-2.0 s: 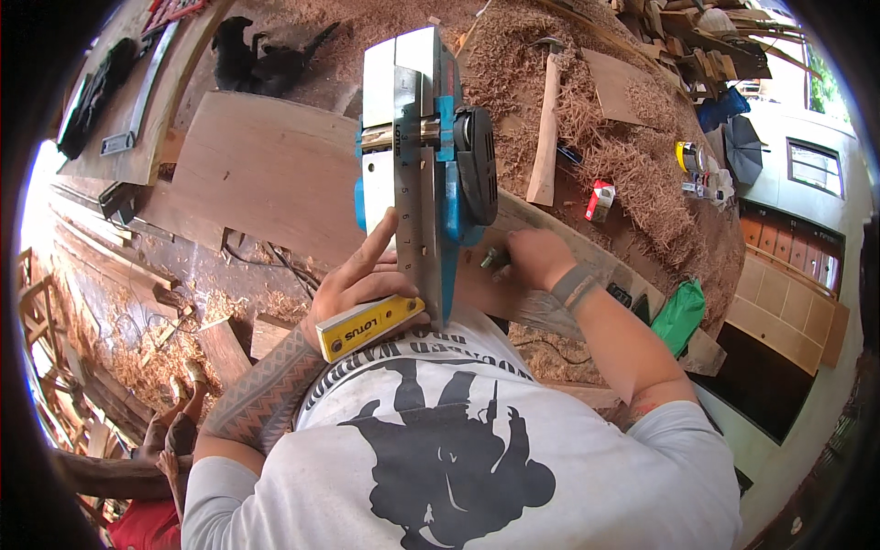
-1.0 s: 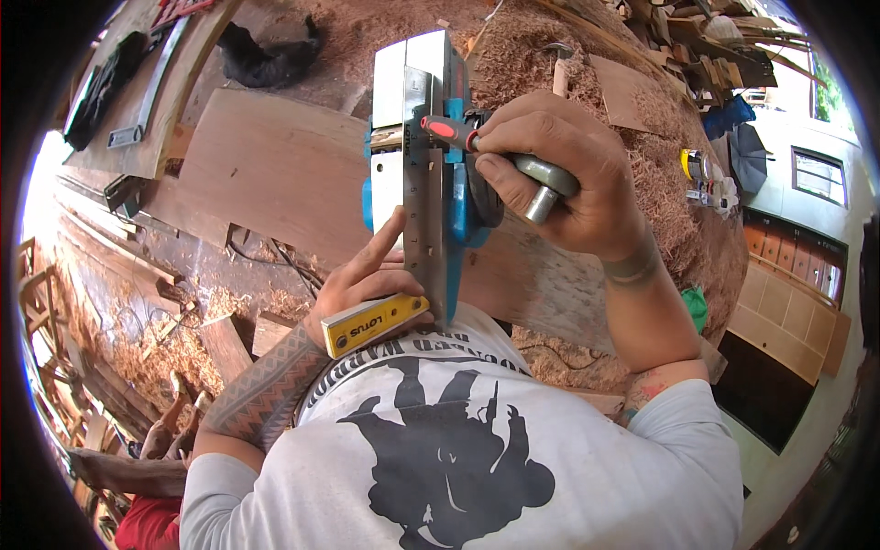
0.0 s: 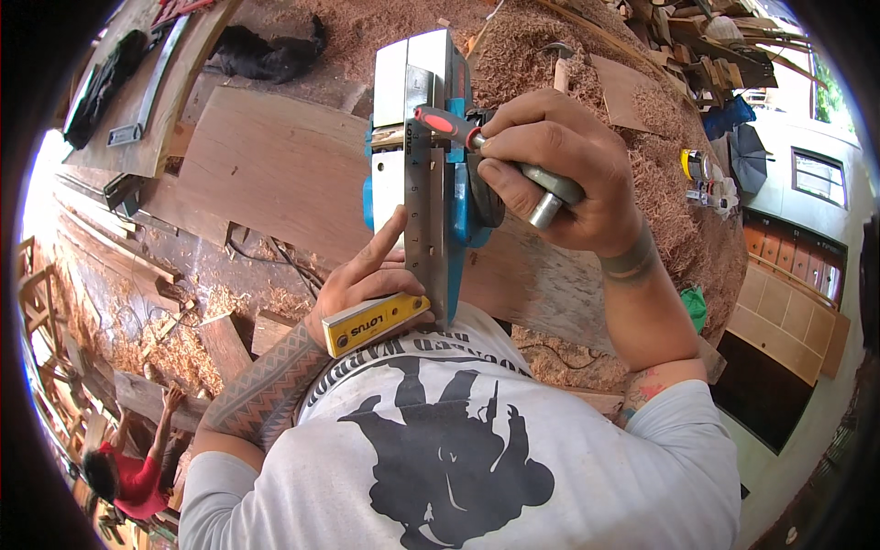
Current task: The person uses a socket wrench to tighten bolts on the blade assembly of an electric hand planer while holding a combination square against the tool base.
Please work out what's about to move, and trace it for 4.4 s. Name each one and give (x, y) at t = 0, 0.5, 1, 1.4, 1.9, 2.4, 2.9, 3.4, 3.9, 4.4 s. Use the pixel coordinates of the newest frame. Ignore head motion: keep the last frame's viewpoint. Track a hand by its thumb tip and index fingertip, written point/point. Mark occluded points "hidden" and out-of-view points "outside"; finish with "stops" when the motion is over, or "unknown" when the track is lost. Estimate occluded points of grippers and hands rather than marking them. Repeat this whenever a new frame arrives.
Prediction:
socket wrench with red and black handle: (503, 151) (508, 162) (528, 265) (510, 265) stops
right hand: (489, 169)/(494, 155) (489, 175)/(495, 162) (521, 260)/(518, 253) (516, 166)/(510, 158) (473, 128)/(474, 106) (475, 129)/(475, 107) (474, 139)/(466, 107) (470, 132)/(467, 104) stops

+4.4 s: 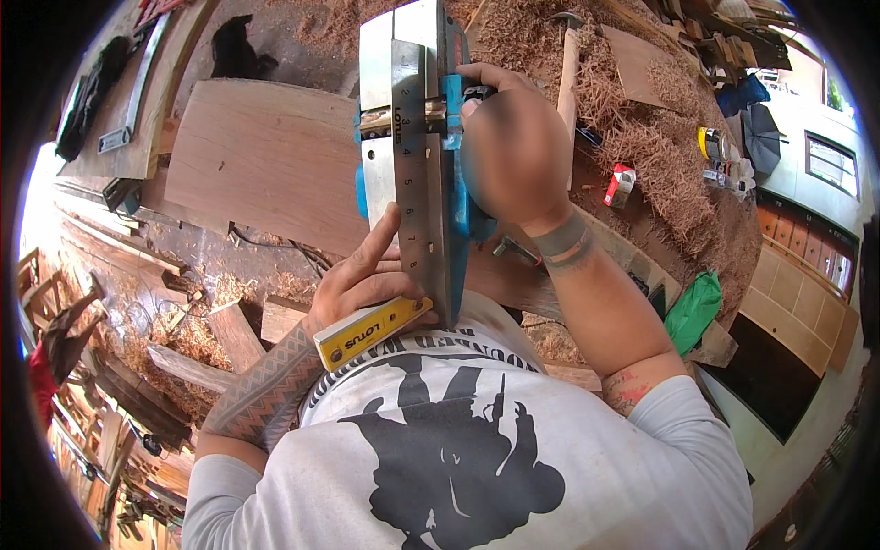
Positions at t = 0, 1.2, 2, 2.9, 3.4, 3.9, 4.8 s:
left hand: (423, 308)/(418, 291) (424, 311)/(417, 292) (425, 315)/(415, 295) (429, 325)/(415, 307) (423, 333)/(415, 311) (428, 326)/(417, 309) (426, 324)/(421, 306)
right hand: (470, 108)/(465, 80) (470, 114)/(465, 81) (469, 126)/(466, 81) (471, 134)/(466, 88) (470, 133)/(466, 89) (469, 124)/(467, 88) (468, 117)/(467, 87)

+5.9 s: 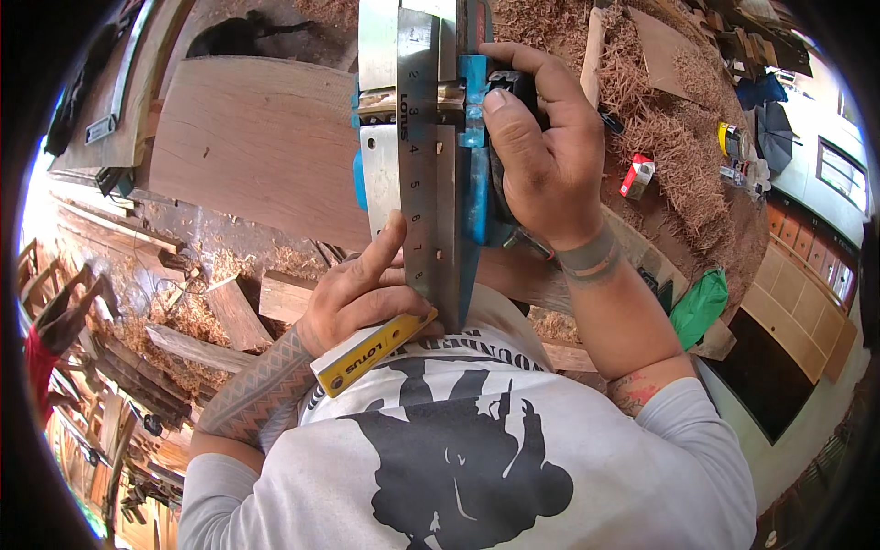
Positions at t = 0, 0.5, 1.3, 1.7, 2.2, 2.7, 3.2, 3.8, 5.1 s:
blue electric hand planer: (428, 147) (427, 146) (424, 148) (413, 136) (408, 143) (438, 143) (452, 135) stops
steel square with yellow handle: (419, 261) (418, 261) (375, 216) (430, 234) (522, 200) hidden (405, 483) (411, 452) (347, 408)
left hand: (430, 321)/(422, 306) (431, 325)/(421, 306) (409, 287)/(388, 258) (422, 316)/(417, 289) (502, 308)/(519, 269) (505, 228)/(439, 96) (512, 220)/(460, 84) (513, 219)/(461, 84) (518, 209)/(462, 87)
right hand: (487, 103)/(486, 65) (488, 101)/(486, 66) (500, 86)/(493, 62) (514, 64)/(493, 49) (506, 83)/(555, 11) (477, 427)/(613, 224) (372, 415)/(498, 179) (397, 412)/(493, 173) (346, 315)/(478, 156)

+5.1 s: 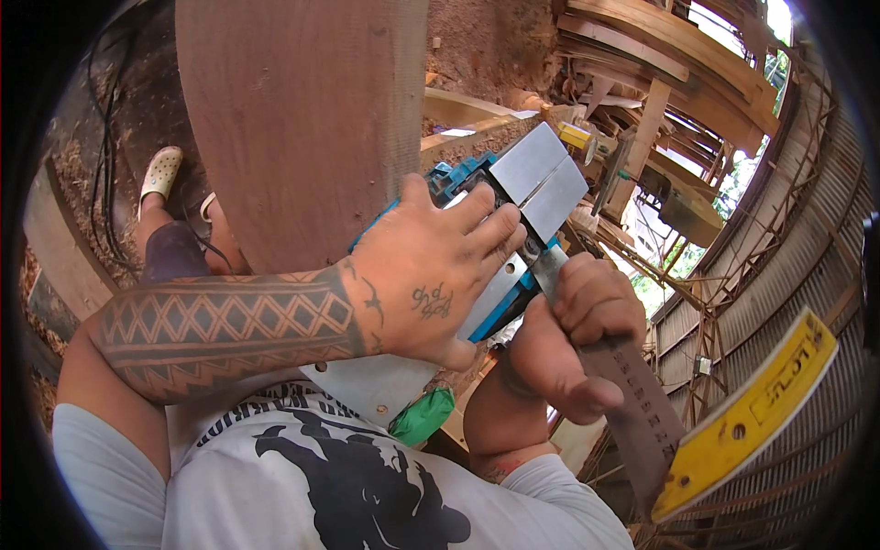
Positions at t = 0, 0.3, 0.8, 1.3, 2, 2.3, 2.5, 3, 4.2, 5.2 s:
blue electric hand planer: (474, 261) (474, 261) (470, 270) (514, 250) (486, 245) stops
steel square with yellow handle: (652, 440) (654, 438) (709, 424) (431, 397) (424, 294) (418, 293) (415, 297) (414, 298) (397, 302) (398, 305)
left hand: (461, 334)/(499, 230) (462, 337)/(501, 230) (458, 346)/(500, 244) (354, 467)/(453, 348) (369, 385)/(421, 347) (360, 381)/(418, 348) (360, 383)/(415, 349) (370, 383)/(414, 351) (362, 377)/(410, 339) (362, 380)/(406, 344)
right hand: (586, 420)/(573, 335) (610, 421)/(579, 338) (664, 440)/(624, 340) (477, 381)/(516, 324) (537, 257)/(535, 228) (529, 267)/(542, 228) (530, 257)/(535, 223) (524, 262)/(529, 228) (533, 263)/(534, 227) (542, 260)/(531, 227)

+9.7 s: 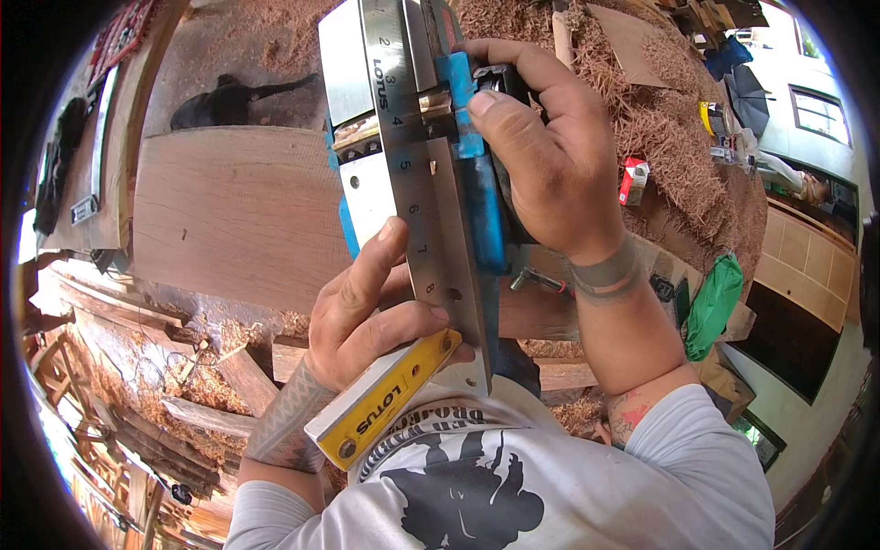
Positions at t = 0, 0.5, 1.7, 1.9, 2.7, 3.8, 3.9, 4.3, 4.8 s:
steel square with yellow handle: (426, 272) (419, 270) (450, 254) (453, 253) (448, 255) (446, 265) (440, 265) (436, 273) (437, 284)
socket wrench with red and black handle: (543, 279) (543, 279) (543, 279) (551, 277) (525, 182) (572, 273) stops
left hand: (459, 354)/(441, 313) (461, 347)/(442, 313) (476, 334)/(452, 297) (476, 336)/(455, 296) (486, 339)/(455, 296) (471, 345)/(452, 313) (470, 348)/(448, 312) (467, 355)/(444, 323) (467, 370)/(448, 328)
right hand: (476, 103)/(466, 76) (475, 104)/(467, 74) (561, 284)/(575, 251) (556, 289)/(571, 265) (549, 136)/(540, 110) (566, 205)/(571, 170) (555, 108)/(547, 78) (483, 95)/(461, 67) (482, 116)/(465, 81)

